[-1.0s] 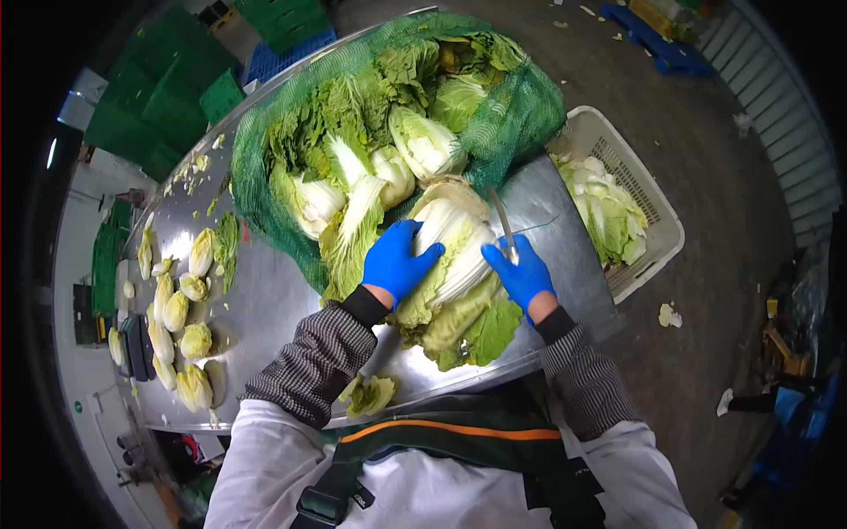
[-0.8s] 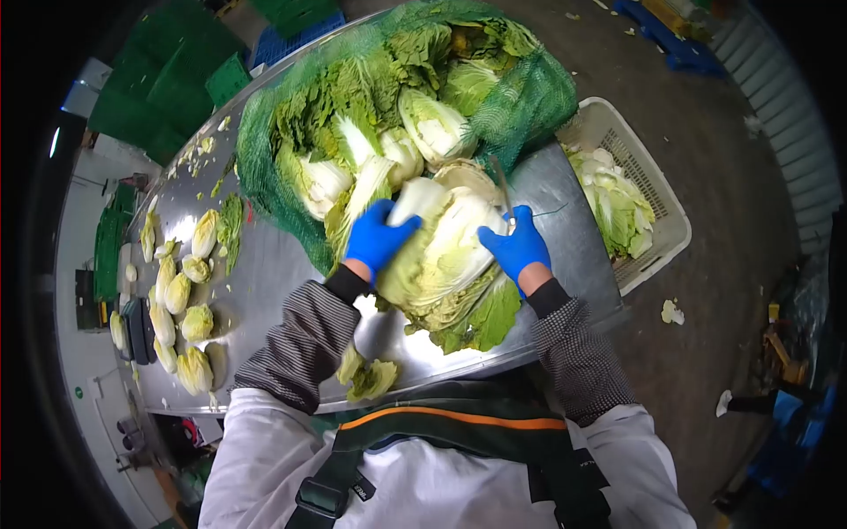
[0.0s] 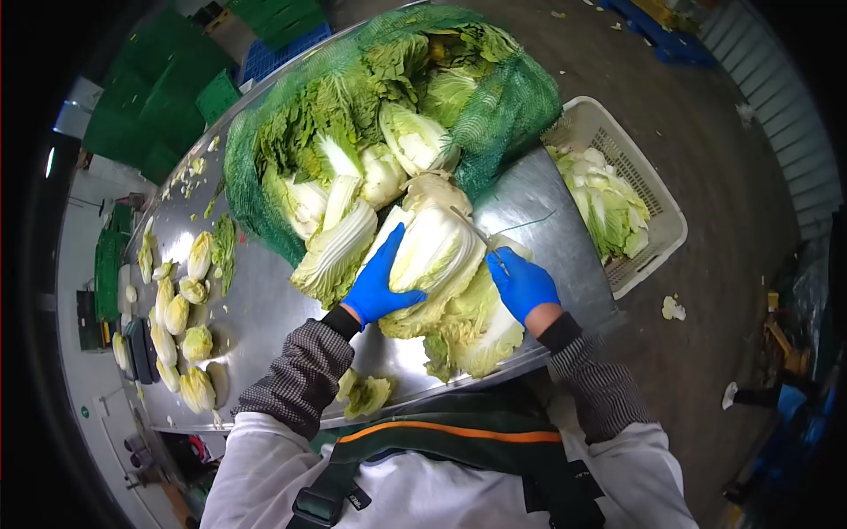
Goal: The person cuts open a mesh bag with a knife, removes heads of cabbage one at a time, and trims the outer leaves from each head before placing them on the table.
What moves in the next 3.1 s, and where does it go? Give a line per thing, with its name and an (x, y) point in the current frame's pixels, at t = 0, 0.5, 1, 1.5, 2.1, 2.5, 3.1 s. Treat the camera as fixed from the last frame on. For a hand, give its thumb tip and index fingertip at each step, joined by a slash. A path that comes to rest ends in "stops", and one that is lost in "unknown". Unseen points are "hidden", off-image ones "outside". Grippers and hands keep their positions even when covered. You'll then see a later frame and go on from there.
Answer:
steel-bladed knife: (494, 254) (473, 222) (477, 225) (500, 245) (479, 226) (494, 240) (493, 254)
pale yellow cabbage leaf: hidden hidden (384, 236) (380, 265) (286, 307) stops
pale white cabbage leaf: hidden (452, 247) (437, 278) (463, 317) (463, 317) (463, 317) hidden
left hand: (425, 295)/(401, 227) (425, 283)/(406, 221) (415, 257)/(410, 228) (422, 248)/(401, 203) (423, 257)/(409, 238) (434, 246)/(411, 226) (431, 226)/(425, 200)
right hand: (495, 266)/(496, 257) (487, 239)/(487, 237) (458, 236)/(478, 215) (494, 275)/(504, 264) (455, 241)/(478, 220) (472, 269)/(490, 249) (490, 285)/(501, 241)

